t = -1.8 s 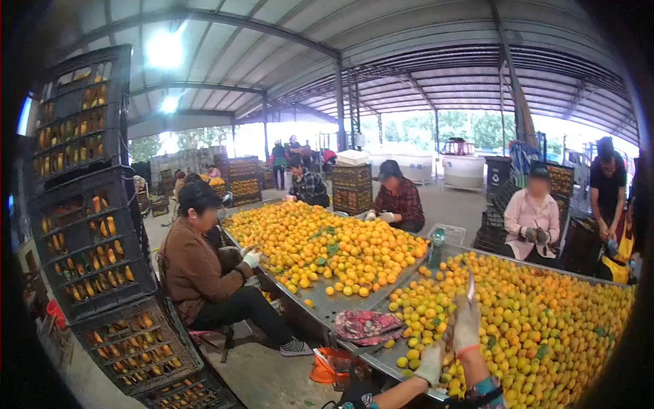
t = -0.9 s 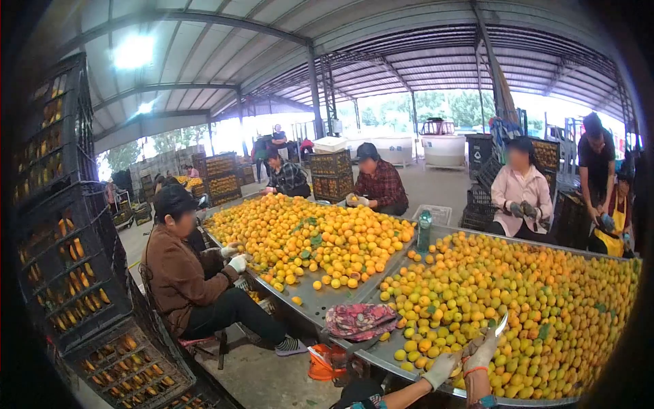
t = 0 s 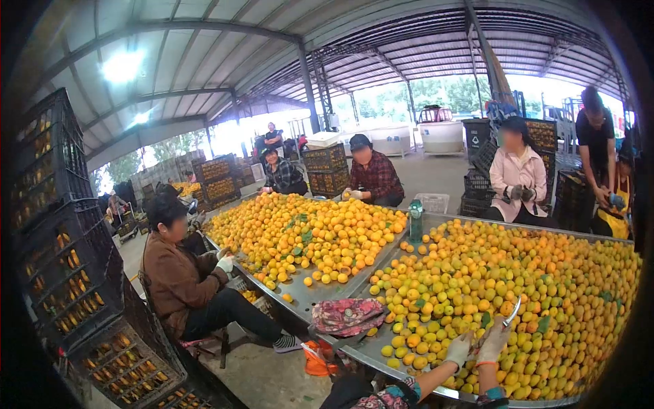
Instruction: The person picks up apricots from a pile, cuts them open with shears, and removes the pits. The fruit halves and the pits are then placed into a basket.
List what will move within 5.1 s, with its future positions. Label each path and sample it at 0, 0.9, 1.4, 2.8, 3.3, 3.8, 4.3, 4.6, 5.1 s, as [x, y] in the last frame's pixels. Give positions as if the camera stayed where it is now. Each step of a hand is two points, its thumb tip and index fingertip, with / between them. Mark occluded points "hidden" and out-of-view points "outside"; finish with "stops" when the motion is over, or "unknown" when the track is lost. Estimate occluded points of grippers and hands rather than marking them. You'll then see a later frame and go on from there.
curved-blade shears: [510, 315] [459, 349] hidden outside [469, 377] [460, 388] [477, 398] [467, 397] [468, 375]
left hand: [473, 335]/[470, 337] [457, 331]/[452, 331] [435, 356]/[438, 352] outside outside outside [410, 388]/[407, 385] [414, 343]/[410, 335] [419, 351]/[418, 346]
right hand: [501, 321]/[499, 321] [445, 350]/[449, 349] [490, 360]/[486, 363] outside [459, 389]/[458, 386] [456, 395]/[451, 402] [477, 399]/[467, 404] [472, 400]/[462, 407] [466, 383]/[458, 389]

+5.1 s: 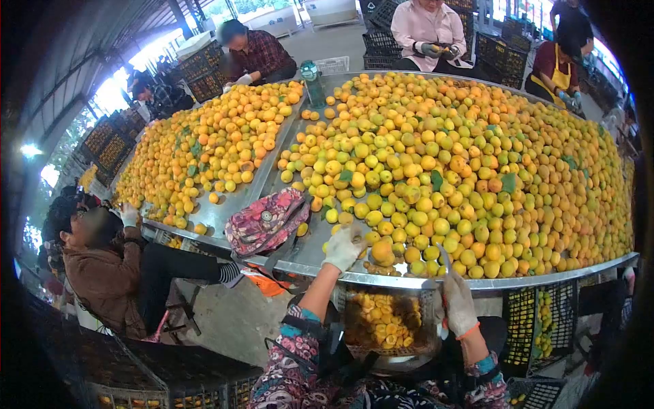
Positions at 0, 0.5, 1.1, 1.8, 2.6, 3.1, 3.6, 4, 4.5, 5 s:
curved-blade shears: [447, 266] [444, 275] [401, 260] [401, 251] [378, 255] [371, 257] [374, 258] [370, 260] [375, 248] [365, 252]
orange apricot: [381, 251] [382, 258] [375, 254] [375, 252] [355, 246] [353, 248] [356, 250] [359, 248] [369, 236] [365, 244]
left hand: [368, 241]/[365, 234] [391, 272]/[382, 248] [382, 269]/[377, 241] [375, 271]/[374, 239] [352, 263]/[358, 229] [354, 258]/[359, 238] [357, 255]/[362, 242] [348, 238]/[362, 233] [358, 237]/[368, 227] [364, 237]/[367, 235]
right hand: [449, 278]/[440, 286] [444, 284]/[436, 289] [400, 276]/[404, 270] [400, 266]/[397, 257] [383, 277]/[386, 264] [375, 277]/[382, 266] [378, 277]/[386, 269] [368, 275]/[373, 263] [373, 259]/[381, 236] [367, 266]/[373, 258]

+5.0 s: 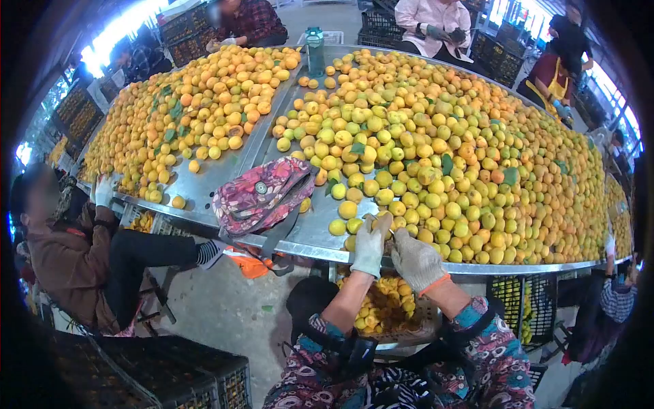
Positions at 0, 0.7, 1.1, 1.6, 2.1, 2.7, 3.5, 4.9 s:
curved-blade shears: [391, 233] [396, 227] [430, 272] [455, 293] [440, 299] [440, 313] [441, 311] [441, 259]
orange apricot: [381, 224] [384, 230] [411, 276] [435, 313] [423, 314] [410, 336] [414, 321] hidden
left hand: [387, 216]/[384, 214] [387, 229]/[388, 219] [410, 284]/[412, 264] [430, 312]/[428, 302] [426, 318]/[423, 310] [422, 324]/[420, 323] [421, 326]/[422, 309] [407, 253]/[403, 225]
right hand: [394, 249]/[401, 240] [395, 238]/[393, 235] [429, 286]/[423, 291] [440, 319]/[453, 300] [431, 321]/[438, 305] [436, 334]/[437, 321] [436, 317]/[436, 307] [445, 276]/[447, 265]

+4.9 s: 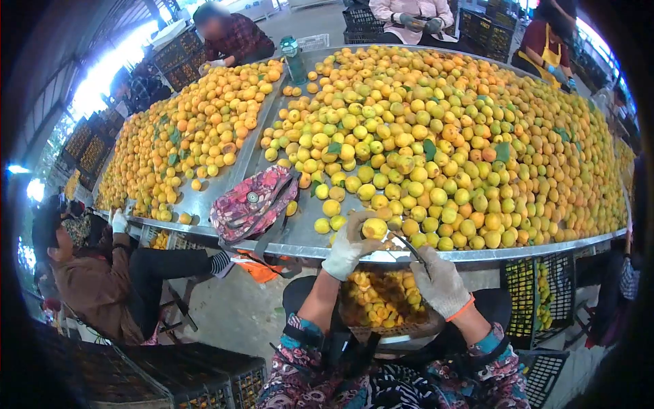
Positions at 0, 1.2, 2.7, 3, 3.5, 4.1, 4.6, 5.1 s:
curved-blade shears: [411, 248] [383, 241] [372, 239] [372, 237] [406, 220] [429, 251] [442, 168] [417, 169]
yellow apricot: [374, 229] [366, 234] [367, 224] [368, 223] [380, 238] [399, 263] [388, 224] [371, 222]
left hand: [379, 244]/[374, 217] [377, 247]/[372, 222] [360, 218]/[366, 216] [359, 220]/[365, 215] [377, 238]/[382, 223] [400, 269]/[403, 252] [381, 214]/[391, 208] [366, 206]/[375, 207]
right hand: [416, 265]/[419, 254] [391, 256]/[396, 249] [373, 250]/[377, 236] [370, 243]/[373, 236] [390, 240]/[399, 228] [419, 260]/[423, 255] [410, 168]/[420, 151] [386, 175]/[386, 172]

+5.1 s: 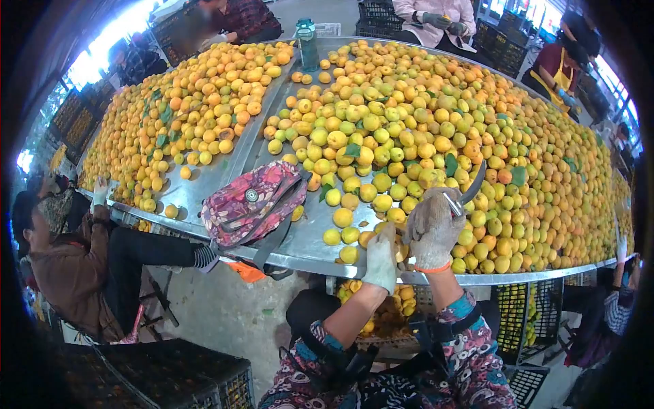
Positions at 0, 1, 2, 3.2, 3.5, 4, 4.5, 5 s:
curved-blade shears: [462, 197] [449, 178] [455, 275] [442, 249] [421, 255] [411, 267] [407, 273] [390, 254]
yellow apricot: [392, 241] [367, 203] hidden hidden hidden hidden hidden hidden
yellow-orange apricot: hidden hidden [383, 240] [410, 251] [385, 249] [385, 263] [383, 265] [377, 243]
left hand: [390, 224]/[397, 225] [360, 190]/[369, 190] [385, 247]/[377, 231] [407, 263]/[409, 239] [395, 247]/[393, 225] [376, 238]/[390, 220] [379, 245]/[388, 225] [357, 225]/[373, 214]
right hand: [427, 199]/[427, 195] [427, 184]/[425, 187] [456, 290]/[446, 293] [421, 267]/[423, 253] [424, 275]/[421, 272] [415, 292]/[419, 283] [412, 296]/[416, 289] [386, 271]/[391, 265]

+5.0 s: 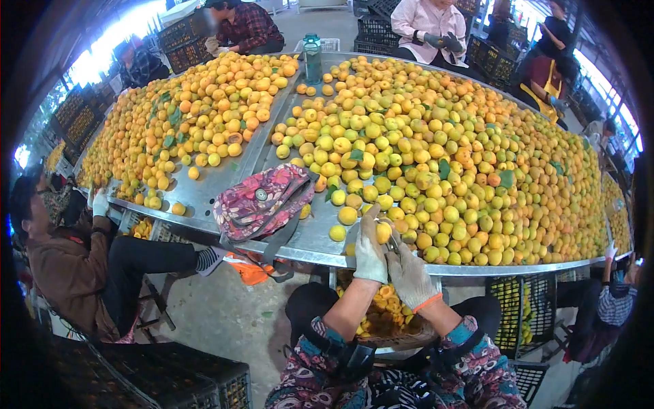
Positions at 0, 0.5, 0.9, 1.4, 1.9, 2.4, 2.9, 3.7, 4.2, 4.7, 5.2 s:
curved-blade shears: [394, 241] [405, 239] [404, 247] [446, 291] [465, 294] [482, 238] [430, 239] [428, 233] [479, 197] [462, 185] [394, 215]
yellow-orange apricot: [382, 233] [395, 233] [394, 237] [407, 296] [410, 322] [425, 279] [419, 238] [408, 221] [394, 232] [395, 238] [377, 231]
left hand: [365, 216]/[377, 209] [394, 220]/[398, 226] [391, 236]/[396, 231] [405, 302]/[412, 286] [420, 312]/[421, 313] [427, 258]/[423, 238] [419, 235]/[415, 210] [412, 225]/[402, 206] [389, 221]/[397, 220] [390, 222]/[399, 217] [377, 223]/[386, 220]
right hand: [392, 256]/[395, 252] [406, 253]/[413, 246] [400, 257]/[401, 247] [423, 312]/[430, 302] [452, 304]/[453, 297] [462, 254]/[463, 246] [417, 255]/[417, 252] [409, 247]/[411, 244] [459, 197]/[454, 196] [440, 180]/[439, 174] [396, 199]/[402, 184]

